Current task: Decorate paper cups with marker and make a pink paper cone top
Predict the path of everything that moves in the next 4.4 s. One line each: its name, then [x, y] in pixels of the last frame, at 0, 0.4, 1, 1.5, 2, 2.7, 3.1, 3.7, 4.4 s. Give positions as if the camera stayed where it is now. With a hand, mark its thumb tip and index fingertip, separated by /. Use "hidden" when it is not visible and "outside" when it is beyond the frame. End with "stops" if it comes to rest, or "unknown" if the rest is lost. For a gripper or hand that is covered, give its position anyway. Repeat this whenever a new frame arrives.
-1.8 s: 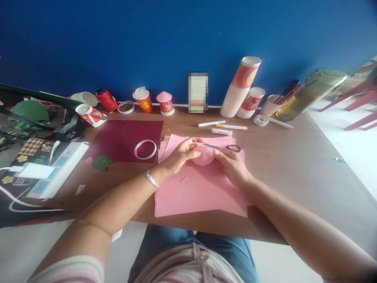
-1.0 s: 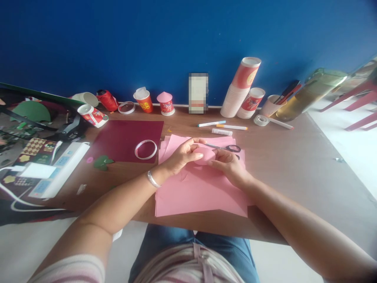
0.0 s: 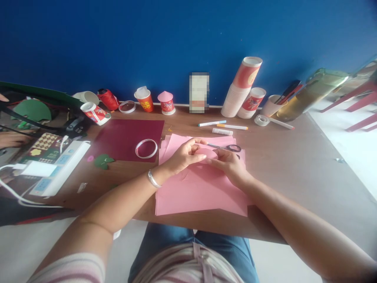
pink paper cone: [205, 154] [205, 154] [206, 154] [204, 153] [207, 149] [166, 147] [153, 150] [145, 157] [148, 156]
left hand: [208, 155]/[207, 144] [206, 153]/[205, 143] [205, 154]/[205, 143] [202, 149]/[202, 141] [194, 140]/[197, 138] [159, 144]/[161, 138] [146, 151]/[148, 143] [141, 154]/[141, 147] [138, 151]/[139, 142]
right hand: [205, 160]/[208, 162] [218, 146]/[209, 158] [215, 149]/[213, 157] [216, 148]/[209, 155] [216, 151]/[218, 156] [204, 159]/[202, 157] [204, 161]/[201, 160] stops

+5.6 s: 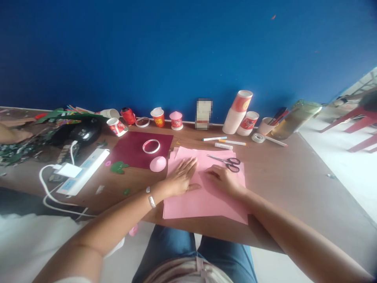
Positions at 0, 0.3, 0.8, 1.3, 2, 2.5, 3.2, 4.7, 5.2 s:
red paper cup with gold emblem: [242, 101] [242, 101] [242, 101] [242, 101] [242, 101] [242, 101] [242, 101] [243, 100] [250, 82]
left hand: [201, 187]/[200, 162] [196, 213]/[199, 174] [172, 201]/[175, 207] [173, 200]/[186, 191] [209, 160]/[207, 155] [213, 161]/[209, 153] [196, 151]/[194, 152] [241, 116]/[234, 108] [241, 116]/[234, 109]
right hand: [209, 174]/[203, 175] [212, 202]/[210, 189] [234, 216]/[228, 208] [240, 216]/[234, 215] [224, 160]/[226, 157] [224, 160]/[222, 160] [222, 164]/[216, 161] [247, 93]/[248, 89] [254, 75]/[256, 69]

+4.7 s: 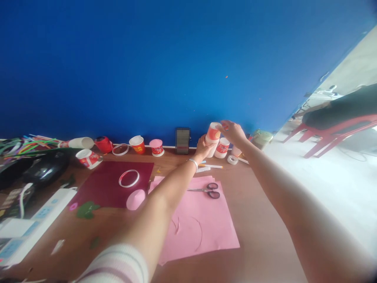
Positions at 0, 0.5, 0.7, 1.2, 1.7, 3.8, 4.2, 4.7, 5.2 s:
red paper cup with gold emblem: [214, 131] [217, 119] [225, 112] [202, 171] [191, 180] [191, 198] stops
white marker with teal end: hidden hidden hidden hidden hidden [194, 160] [188, 180] [211, 177] [204, 181]
small marker cap: hidden hidden hidden hidden hidden hidden [179, 179] [182, 180] [190, 182]
right hand: [217, 126]/[218, 121] [220, 114]/[221, 108] [230, 108]/[233, 99] [212, 165]/[204, 156] [195, 188]/[193, 174] [197, 165]/[197, 166] [196, 185]/[194, 186] [198, 180]/[199, 181] [199, 177]/[195, 183]

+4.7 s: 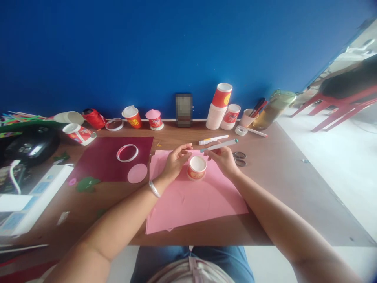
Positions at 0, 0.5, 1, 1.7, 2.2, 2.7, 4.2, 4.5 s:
red paper cup with gold emblem: [197, 167] [197, 167] [197, 167] [196, 173] [198, 166] [202, 161] [191, 158] [191, 158]
white marker with teal end: [219, 145] [212, 150] [219, 154] [204, 167] [210, 161] [213, 157] [226, 142] [221, 142]
small marker cap: [186, 152] [194, 154] [189, 151] [193, 147] [193, 146] [188, 149] hidden hidden
left hand: [192, 153]/[192, 146] [197, 155]/[198, 152] [191, 152]/[192, 151] [193, 149]/[196, 147] [191, 147]/[195, 146] [185, 149]/[189, 147] [193, 165]/[194, 157] [193, 166]/[194, 156]
right hand: [203, 150]/[204, 152] [205, 146]/[200, 154] [213, 151]/[206, 146] [197, 190]/[189, 160] [197, 171]/[198, 153] [199, 165]/[203, 147] [221, 144]/[221, 136] [219, 146]/[217, 138]

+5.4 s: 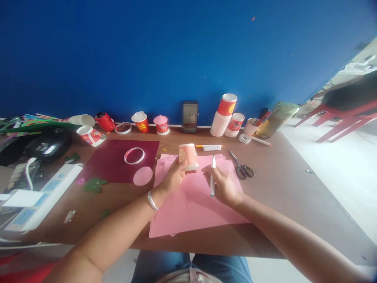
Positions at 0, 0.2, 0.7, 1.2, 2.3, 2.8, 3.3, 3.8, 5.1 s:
red paper cup with gold emblem: [188, 157] [190, 157] [191, 160] [193, 161] [193, 162] [193, 164] stops
white marker with teal end: [213, 177] [206, 186] [209, 187] [213, 185] [225, 182] [224, 180] [224, 185] [223, 188] [221, 191]
left hand: [187, 160]/[193, 158] [186, 158]/[194, 157] [189, 162]/[194, 157] [190, 158]/[198, 160] [200, 174]/[201, 163] [192, 164]/[196, 166] [195, 165]/[198, 162] stops
right hand: [208, 174]/[203, 172] [203, 184]/[197, 185] [206, 183]/[201, 184] [205, 184]/[202, 181] [214, 177]/[207, 168] [211, 176]/[212, 176] [209, 178]/[209, 179] [208, 181]/[207, 182] [209, 183]/[207, 185]

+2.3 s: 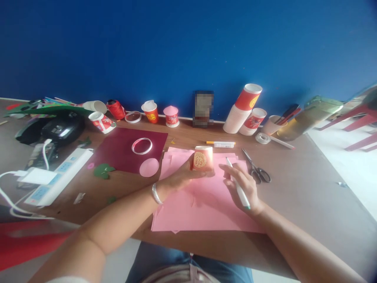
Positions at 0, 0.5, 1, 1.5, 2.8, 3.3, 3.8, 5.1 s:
white marker with teal end: [238, 186] [238, 184] [237, 189] [236, 193] [233, 196] [230, 195] [230, 196] [237, 168]
left hand: [210, 173]/[211, 161] [202, 161]/[205, 163] [204, 163]/[207, 160] [207, 167]/[208, 160] stops
right hand: [225, 178]/[218, 167] [223, 178]/[224, 177] [219, 179]/[220, 180] [218, 182]/[217, 183] [219, 184]/[216, 187] [218, 183]/[215, 186] [217, 183]/[214, 186] [225, 168]/[228, 175]

